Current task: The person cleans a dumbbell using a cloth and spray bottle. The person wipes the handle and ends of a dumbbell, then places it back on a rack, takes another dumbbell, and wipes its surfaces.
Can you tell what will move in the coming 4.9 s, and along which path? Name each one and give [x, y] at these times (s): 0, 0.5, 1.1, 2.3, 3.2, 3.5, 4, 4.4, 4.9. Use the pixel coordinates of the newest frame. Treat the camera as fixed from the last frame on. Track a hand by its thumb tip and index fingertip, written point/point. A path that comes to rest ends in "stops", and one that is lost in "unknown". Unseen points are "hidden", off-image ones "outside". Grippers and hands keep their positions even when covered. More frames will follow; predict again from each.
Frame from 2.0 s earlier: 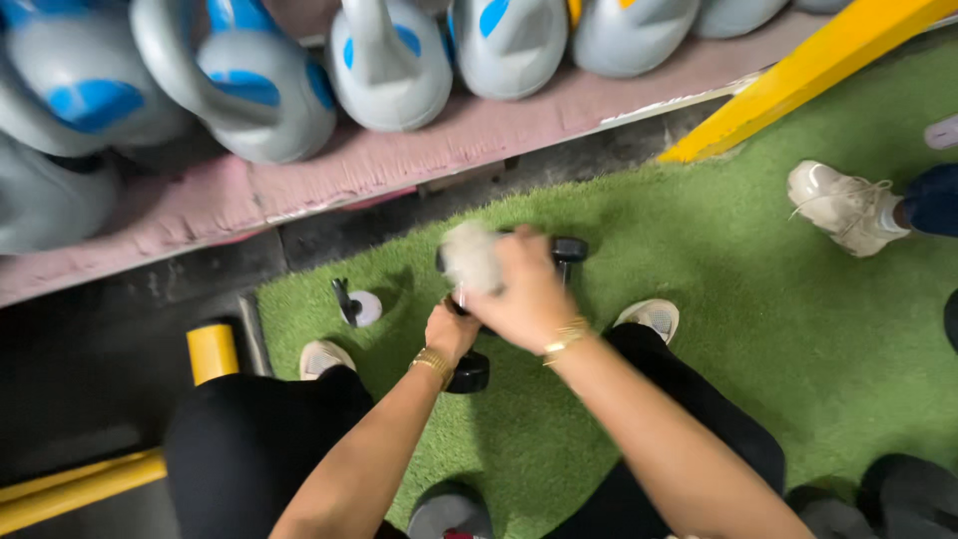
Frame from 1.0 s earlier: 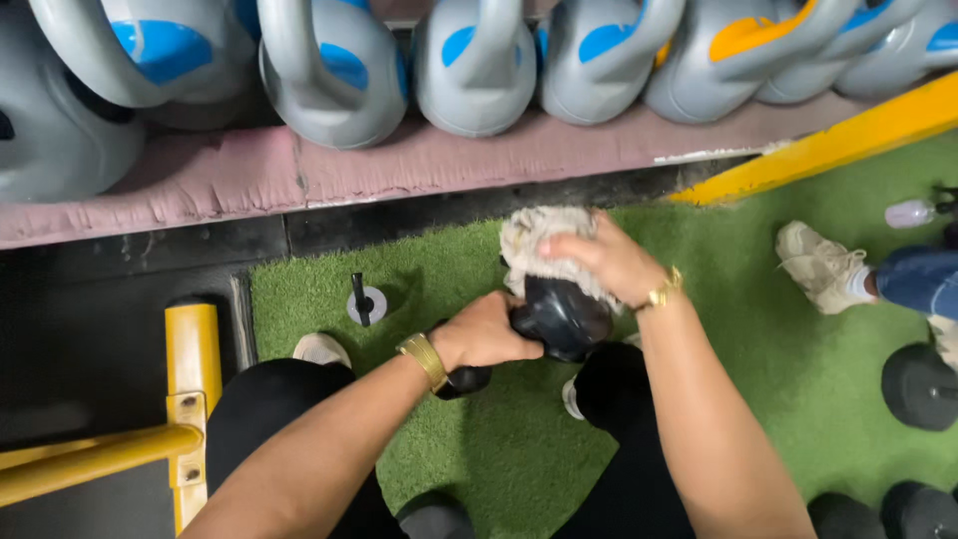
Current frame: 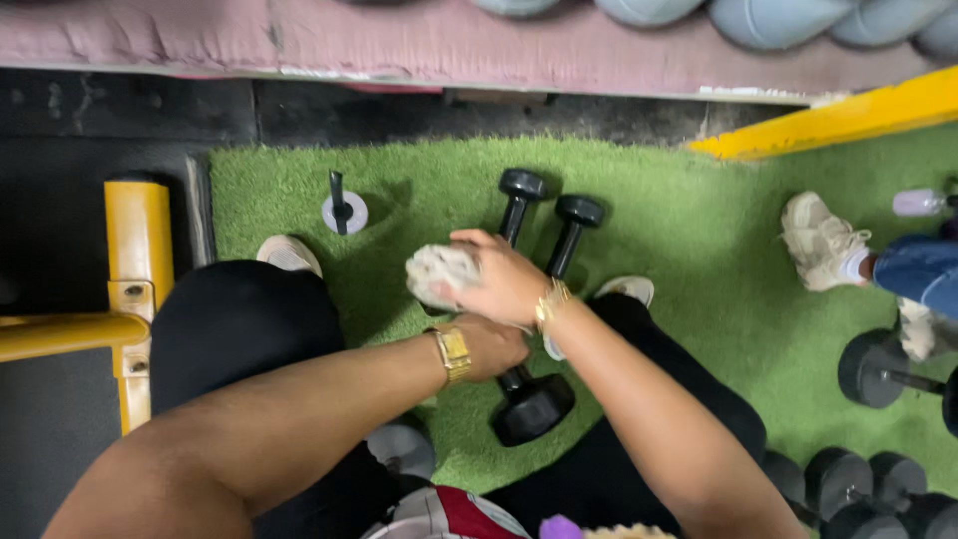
black 10 lb dumbbell: [498, 359] [463, 291] [437, 265] [437, 258] [413, 280] [425, 269] [422, 265] [414, 258] [409, 262]
off-white cleaning cloth: [443, 275] [538, 304] [460, 274] [489, 255] [476, 256] [495, 266] [488, 237] [475, 254] [485, 226]
left hand: [505, 361]/[505, 364] [473, 310]/[470, 319] [443, 292]/[438, 257] [437, 245]/[440, 242] [401, 302]/[401, 273] [432, 304]/[420, 295] [416, 360]/[417, 290] [419, 347]/[427, 257] [403, 369]/[418, 280]
right hand: [435, 307]/[447, 271] [520, 268]/[511, 280] [449, 280]/[465, 244] [463, 218]/[478, 234] [460, 267]/[492, 240] [477, 258]/[500, 253] [461, 224]/[488, 232] [451, 243]/[477, 231] [466, 219]/[492, 211]

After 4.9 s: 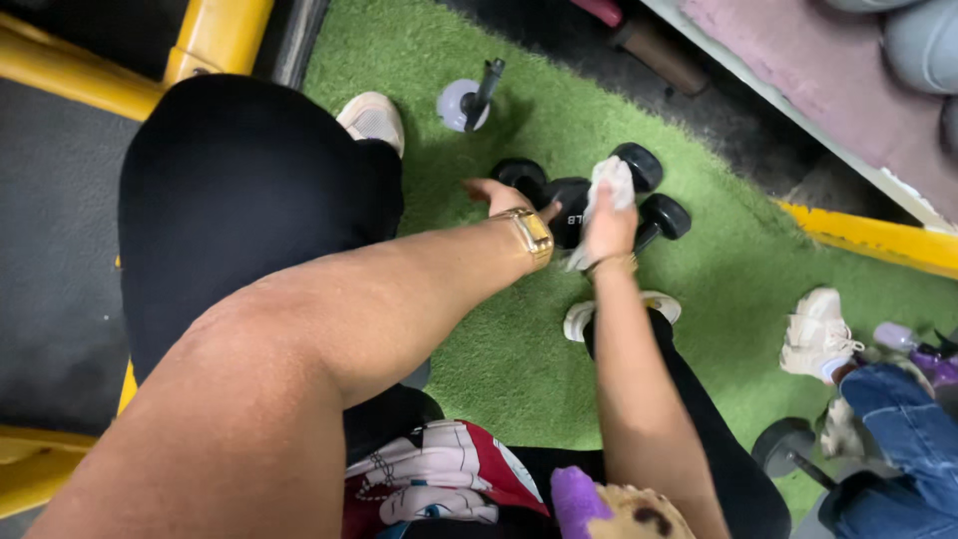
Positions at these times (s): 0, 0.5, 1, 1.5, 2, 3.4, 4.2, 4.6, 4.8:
black 10 lb dumbbell: [548, 199] [548, 204] [554, 204] [553, 202] [553, 202] [557, 228] [548, 225] [547, 233] [536, 230]
off-white cleaning cloth: [608, 195] [576, 191] [599, 177] [598, 196] [603, 219] [565, 278] [595, 226] [535, 278] [579, 219]
left hand: [499, 303]/[537, 219] [500, 307]/[548, 219] [507, 266]/[553, 222] [514, 256]/[554, 226] [519, 264]/[551, 221] [585, 260]/[563, 209] [570, 264]/[538, 215] [551, 266]/[528, 217] [543, 262]/[525, 214]
right hand: [600, 179]/[617, 182] [559, 206]/[583, 197] [585, 201]/[587, 194] [582, 202]/[607, 196] [600, 206]/[610, 208] [604, 245]/[576, 237] [598, 221]/[609, 214] [576, 250]/[555, 262] [579, 221]/[580, 216]

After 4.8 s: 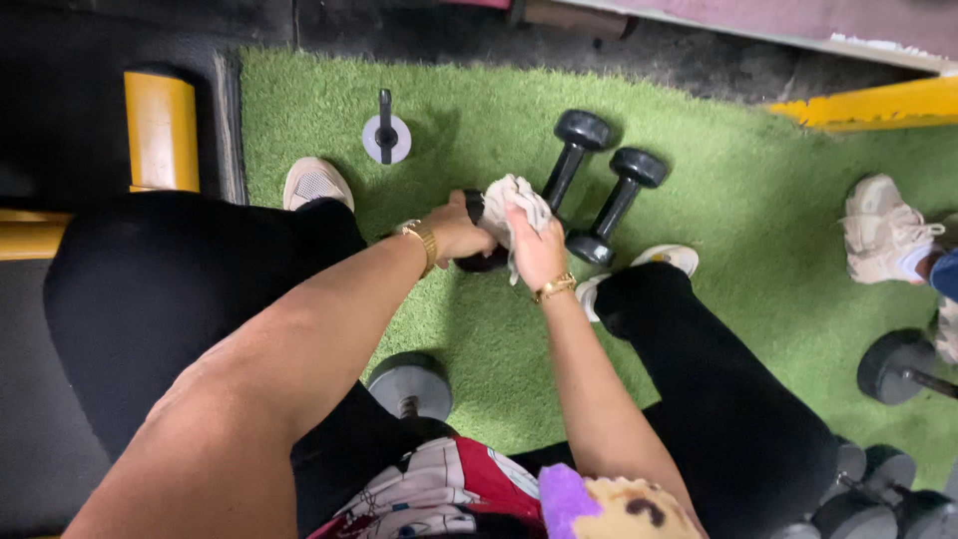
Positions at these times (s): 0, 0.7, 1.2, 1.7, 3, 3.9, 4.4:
black 10 lb dumbbell: [477, 235] [481, 229] [489, 235] [489, 235] [496, 229] [498, 212] [494, 209]
off-white cleaning cloth: [513, 210] [527, 221] [523, 247] [507, 277] [491, 274] [536, 219] [508, 197]
left hand: [490, 264]/[465, 223] [505, 257]/[456, 236] [498, 274]/[475, 221] [499, 265]/[470, 220] [507, 261]/[495, 210] [507, 255]/[482, 214] [516, 233]/[480, 200]
right hand: [508, 213]/[518, 205] [507, 210]/[523, 203] [521, 224]/[527, 238] [515, 231]/[517, 254] [536, 216]/[496, 212] [524, 218]/[537, 229] [497, 226]/[541, 207]

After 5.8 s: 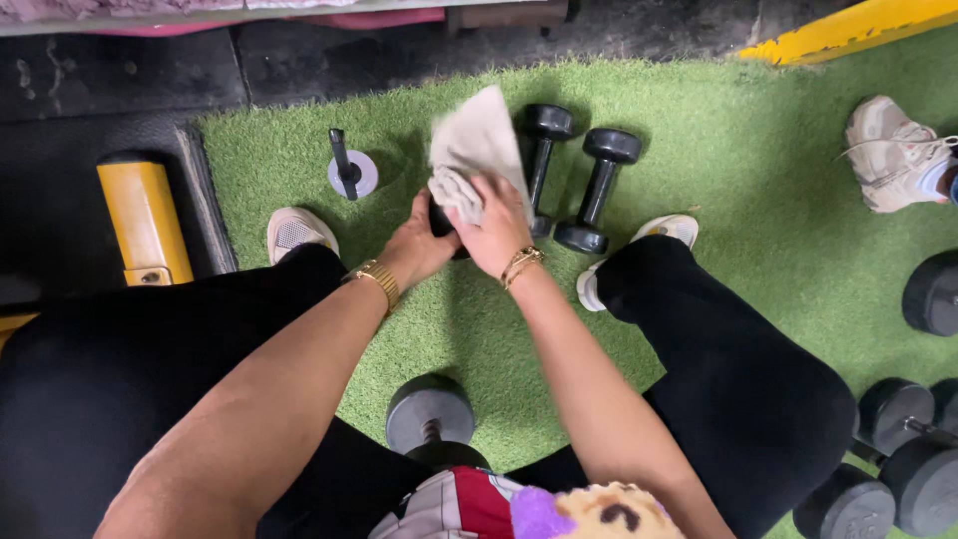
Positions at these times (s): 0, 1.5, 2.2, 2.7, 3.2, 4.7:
black 10 lb dumbbell: [449, 223] [458, 229] [463, 245] [458, 254] [450, 256] [466, 262]
off-white cleaning cloth: [476, 153] [491, 200] [511, 240] [505, 233] [472, 205] [520, 266]
left hand: [479, 248]/[438, 203] [479, 258]/[446, 217] [468, 280]/[429, 237] [470, 294]/[434, 252] [469, 300]/[435, 257] [480, 315]/[447, 269]
right hand: [443, 223]/[464, 191] [487, 217]/[508, 214] [499, 258]/[525, 231] [486, 222]/[505, 226] [450, 251]/[478, 236] [486, 249]/[507, 235]

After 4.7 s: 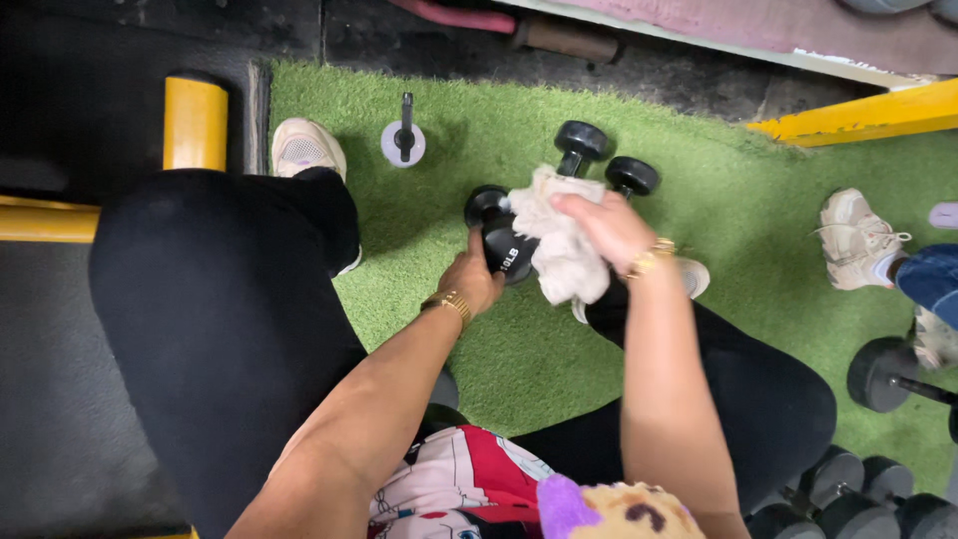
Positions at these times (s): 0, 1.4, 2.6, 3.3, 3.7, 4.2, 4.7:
black 10 lb dumbbell: [500, 234] [488, 225] [472, 245] [461, 235] [452, 241] [452, 238] [459, 249]
off-white cleaning cloth: [560, 235] [522, 251] [480, 246] [516, 215] [499, 206] [499, 194] [463, 262]
left hand: [503, 282]/[480, 238] [495, 256]/[471, 227] [472, 298]/[439, 241] [457, 286]/[417, 238] [446, 285]/[403, 258] [440, 271]/[407, 264] [459, 289]/[413, 275]
right hand: [539, 209]/[550, 210] [514, 230]/[525, 237] [461, 252]/[471, 255] [524, 231]/[535, 225] [511, 215]/[520, 207] [488, 193]/[507, 193] [468, 233]/[460, 258]

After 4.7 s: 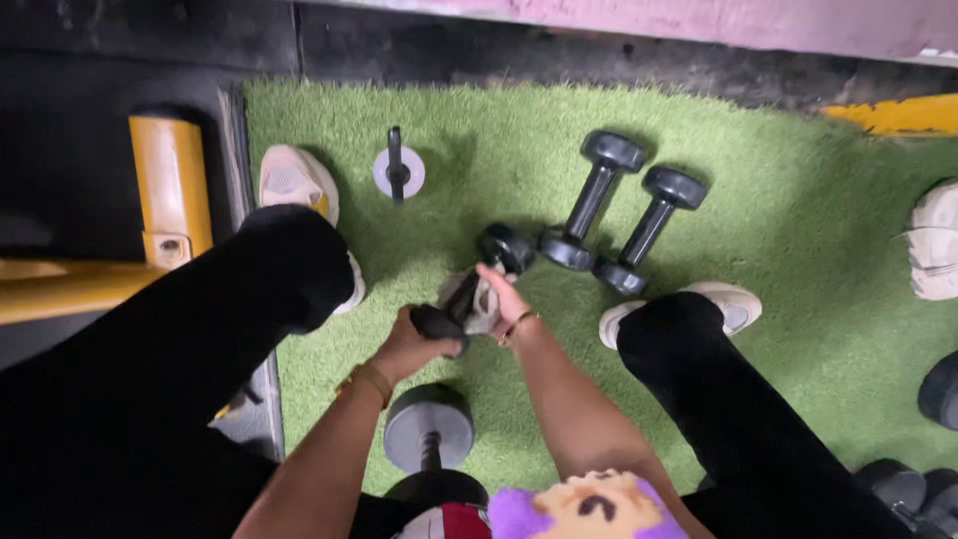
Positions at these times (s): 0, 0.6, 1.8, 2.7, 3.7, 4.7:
black 10 lb dumbbell: [470, 289] [502, 275] [496, 287] [509, 282] [492, 277] [518, 272]
off-white cleaning cloth: [476, 299] [516, 288] [492, 250] [637, 252] [508, 267] [601, 326]
left hand: [467, 349]/[419, 319] [499, 239]/[475, 245] [514, 310]/[492, 271] [507, 310]/[481, 267] [504, 309]/[489, 270] [508, 296]/[496, 256]
right hand: [479, 273]/[474, 288] [492, 279]/[502, 269] [486, 256]/[510, 243] [700, 318]/[688, 255] [497, 324]/[522, 248] [675, 308]/[677, 278]

